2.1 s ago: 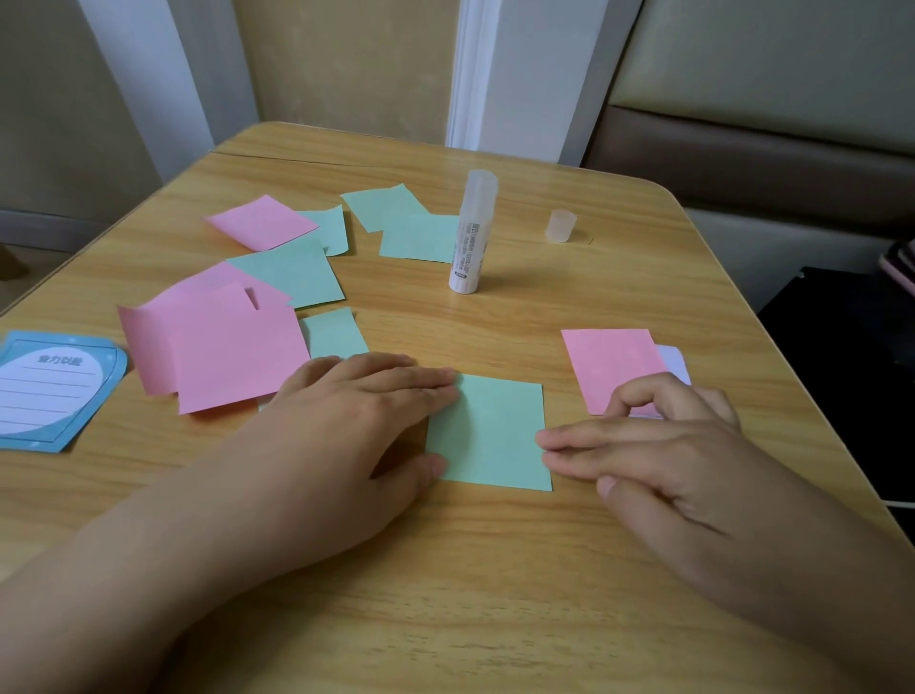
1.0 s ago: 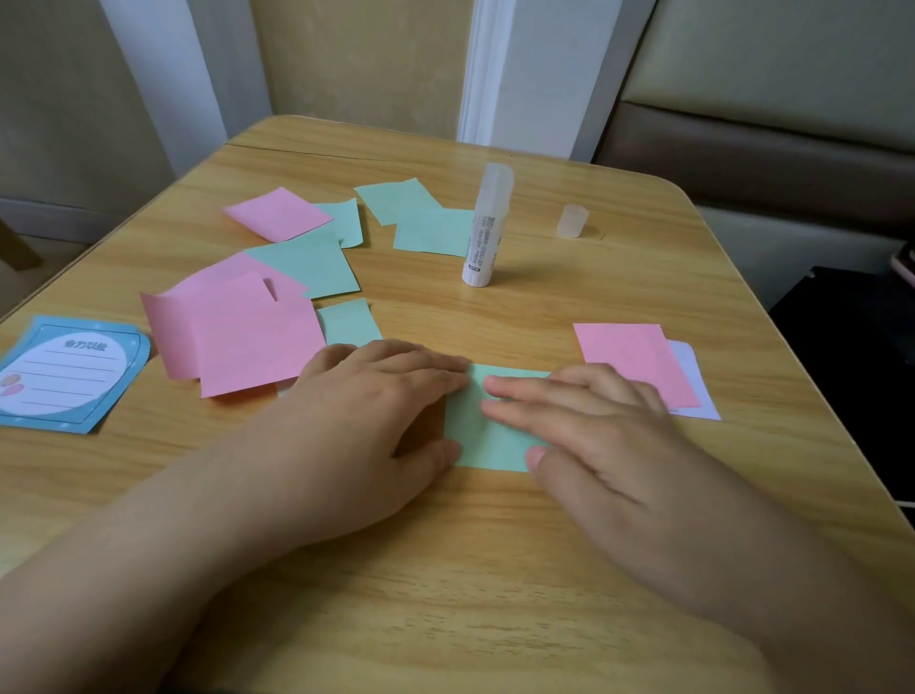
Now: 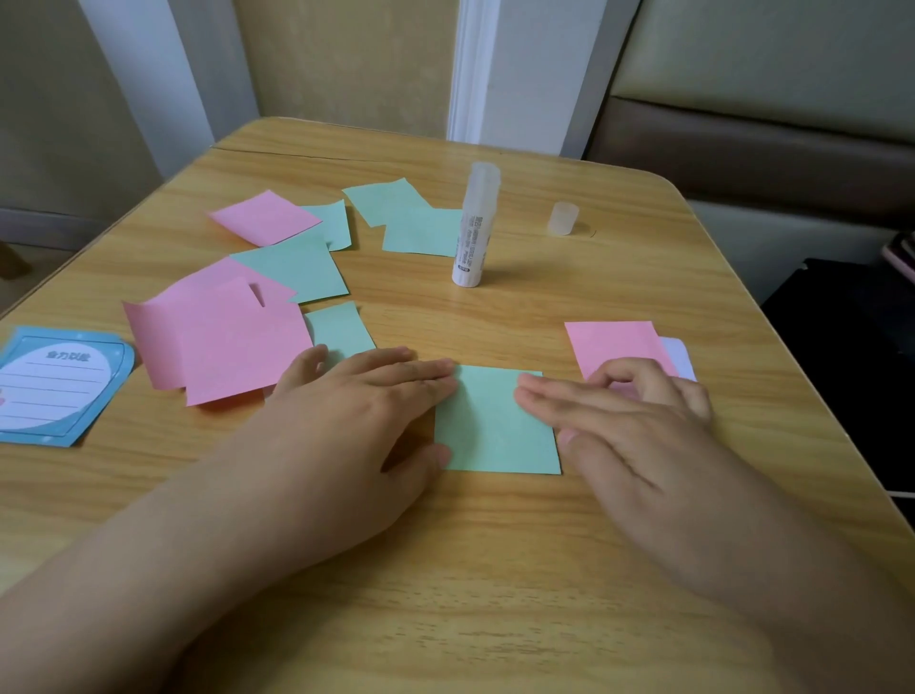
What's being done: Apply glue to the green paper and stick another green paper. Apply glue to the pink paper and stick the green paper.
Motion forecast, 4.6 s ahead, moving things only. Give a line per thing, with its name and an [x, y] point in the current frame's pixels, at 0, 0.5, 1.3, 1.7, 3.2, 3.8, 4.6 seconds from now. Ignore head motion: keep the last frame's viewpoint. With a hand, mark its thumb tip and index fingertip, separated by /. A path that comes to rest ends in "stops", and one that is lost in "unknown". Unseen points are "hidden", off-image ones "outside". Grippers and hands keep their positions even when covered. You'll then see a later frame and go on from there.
green paper square: [496, 419] [496, 419] [496, 419] [496, 419] [507, 408] [509, 345] [569, 349]
pink paper square: [246, 345] [246, 345] [246, 345] [246, 345] [246, 345] [246, 345] [278, 349]
left hand: [454, 444]/[482, 361] [459, 440]/[475, 357] [461, 442]/[475, 357] [455, 443]/[478, 358] [492, 426]/[509, 330] [479, 395]/[514, 318] [306, 363]/[293, 299]
right hand: [574, 426]/[494, 391] [570, 452]/[494, 435] [586, 437]/[493, 436] [572, 410]/[496, 371] [489, 461]/[477, 330] [551, 384]/[537, 342] [561, 362]/[548, 312]

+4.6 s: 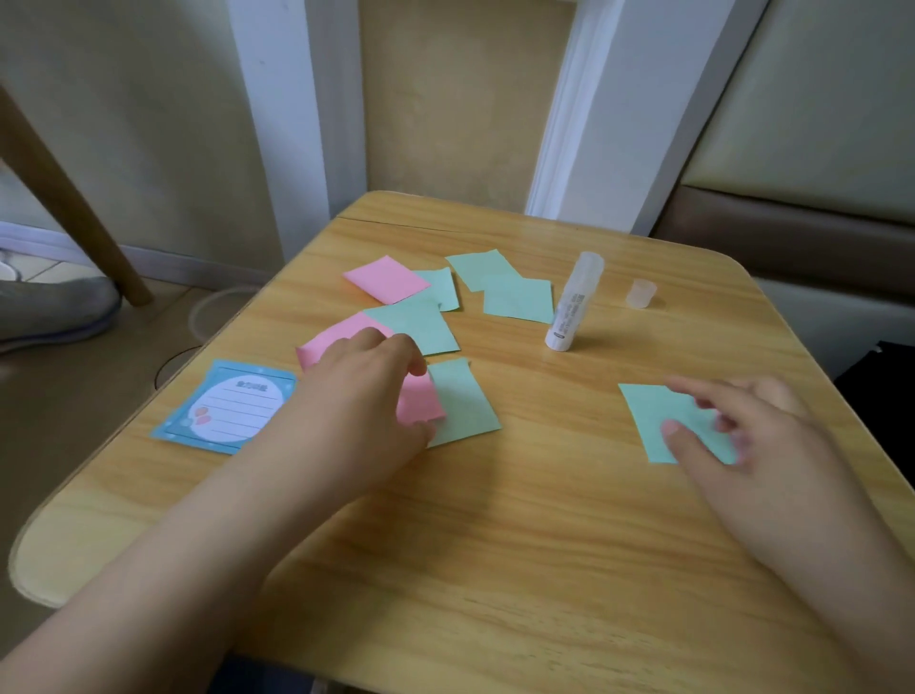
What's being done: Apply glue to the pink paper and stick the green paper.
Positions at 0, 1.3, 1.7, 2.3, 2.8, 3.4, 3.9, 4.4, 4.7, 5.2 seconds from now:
green paper square: [672, 419] [678, 441] stops
pink paper square: [416, 396] [584, 463] [586, 456] [607, 467] [608, 469] [606, 467] [613, 469] stops
glue stick: [575, 302] [575, 302] [575, 303] [613, 375] [598, 382] [612, 383] [631, 402] [671, 408] [689, 415] [720, 419]
left hand: [438, 410]/[428, 355] [553, 506]/[542, 536] [533, 539]/[543, 536] [525, 552]/[553, 524] [531, 526]/[548, 523] [544, 523]/[550, 527] stops
right hand: [660, 429]/[647, 384] [579, 390]/[616, 363] [550, 314]/[560, 301] [578, 367]/[606, 377] [566, 372]/[588, 389] [598, 362]/[607, 387] [622, 379]/[639, 415] [659, 387]/[672, 419] [680, 399]/[686, 424] [707, 393]/[720, 427]

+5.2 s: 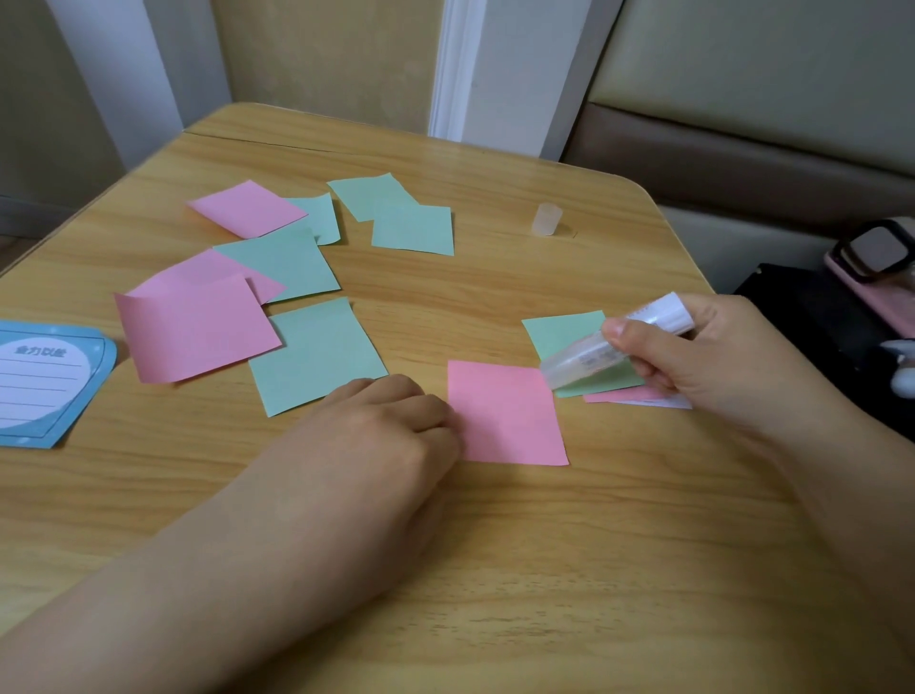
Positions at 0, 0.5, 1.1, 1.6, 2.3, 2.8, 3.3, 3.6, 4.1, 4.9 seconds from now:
pink paper square: [505, 412] [506, 415] [505, 416] [505, 415] [504, 420] [509, 426] [510, 425] [511, 427] [509, 430] [507, 413]
glue stick: [616, 342] [526, 340] [548, 356] [606, 364] [523, 366] [568, 386] [630, 402] [586, 384] [544, 401] [561, 422]
left hand: [433, 474]/[446, 474] [430, 494]/[446, 491] [433, 486]/[445, 488] [436, 484]/[446, 476] [429, 492]/[435, 488] [450, 490]/[436, 491] [455, 497]/[437, 486] [452, 493]/[428, 483] [444, 507]/[427, 488] [445, 490]/[422, 493]
right hand: [604, 316]/[616, 351] [514, 315]/[527, 352] [536, 330]/[552, 369] [589, 339]/[611, 382] [507, 335]/[530, 383] [557, 357]/[581, 405] [620, 370]/[644, 422] [583, 351]/[591, 407] [539, 365]/[552, 417] [560, 394]/[582, 453]

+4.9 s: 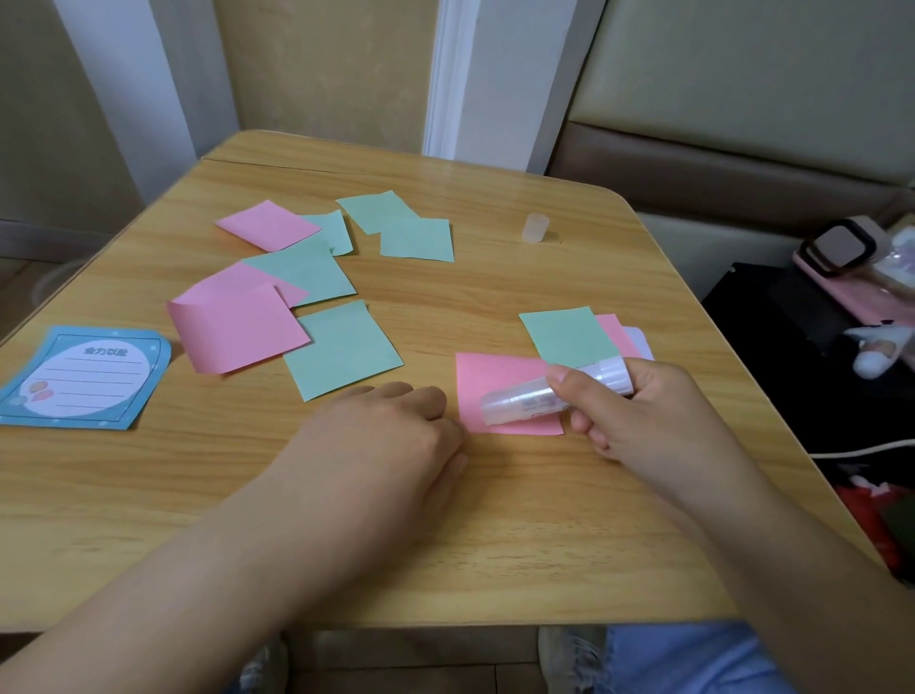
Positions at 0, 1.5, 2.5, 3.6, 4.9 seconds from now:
glue stick: [555, 392] [540, 395] [577, 395] [532, 238] [436, 238]
left hand: [460, 453]/[438, 463] [456, 432]/[474, 419] [454, 411]/[498, 384] [449, 386]/[452, 371] [284, 305]/[290, 290]
right hand: [553, 371]/[573, 421] [534, 372]/[553, 416] [568, 371]/[581, 400] [515, 257]/[503, 240] [344, 330]/[313, 287]

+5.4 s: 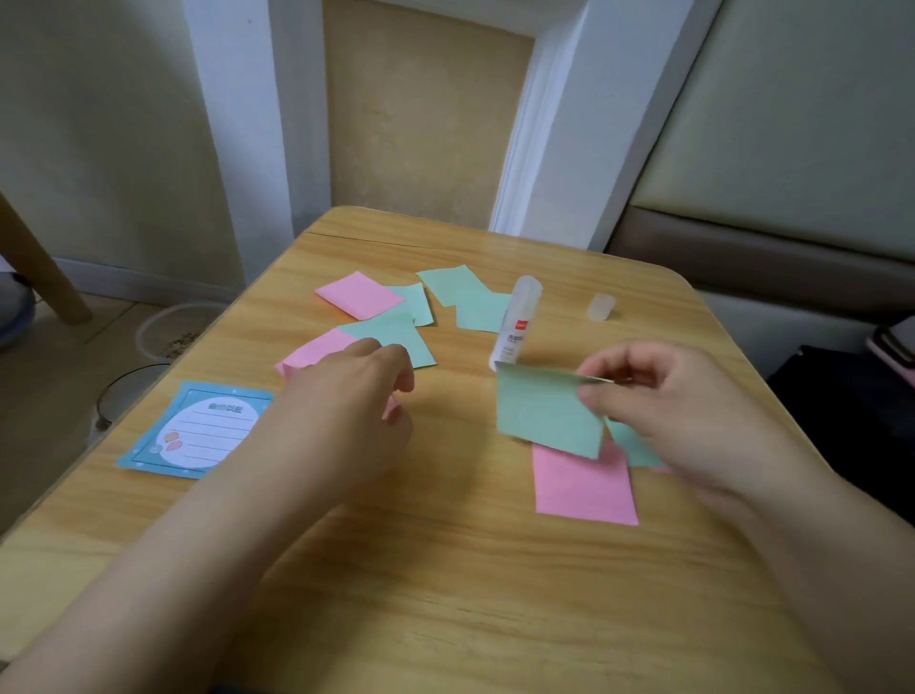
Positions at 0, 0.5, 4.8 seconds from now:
green paper square: [550, 409] [653, 452] [539, 461]
left hand: [418, 386]/[427, 373] [538, 475]/[548, 480] unknown
right hand: [581, 396]/[580, 386] [665, 428]/[664, 390] [578, 481]/[591, 492]

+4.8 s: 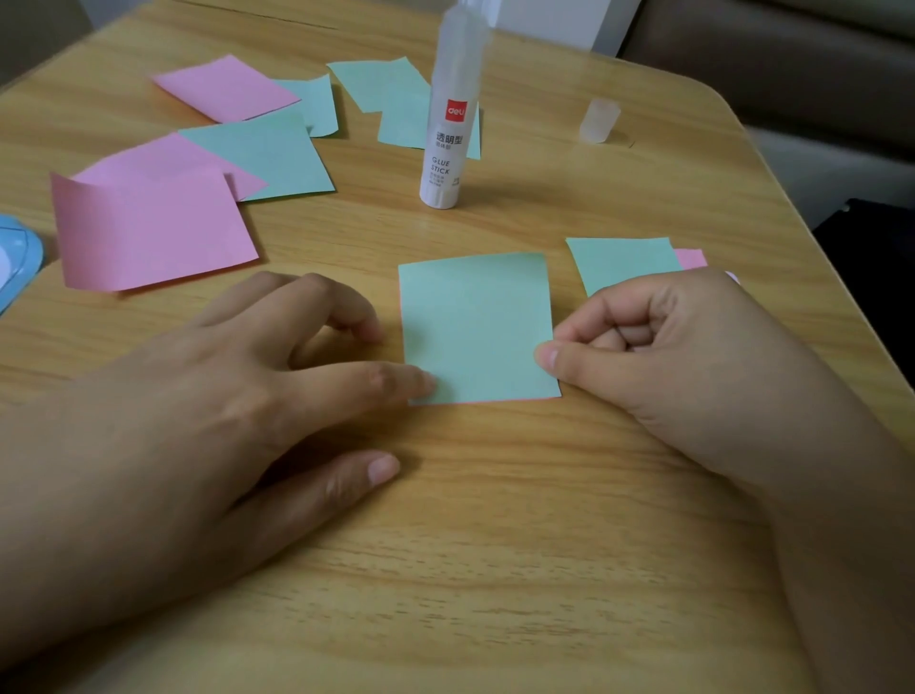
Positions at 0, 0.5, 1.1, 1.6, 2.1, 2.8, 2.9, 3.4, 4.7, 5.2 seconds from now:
green paper square: [478, 329] [477, 331] [480, 328] [494, 261] [530, 183] [567, 344] [567, 344] [557, 341] [556, 348] [557, 351]
right hand: [526, 354]/[545, 370] [524, 367]/[555, 381] [539, 300]/[533, 330] [533, 273]/[537, 292] [508, 324]/[472, 269] [560, 263]/[538, 306] [554, 263]/[535, 308] [553, 267]/[523, 278] [536, 249]/[521, 274] [554, 268]/[521, 283]

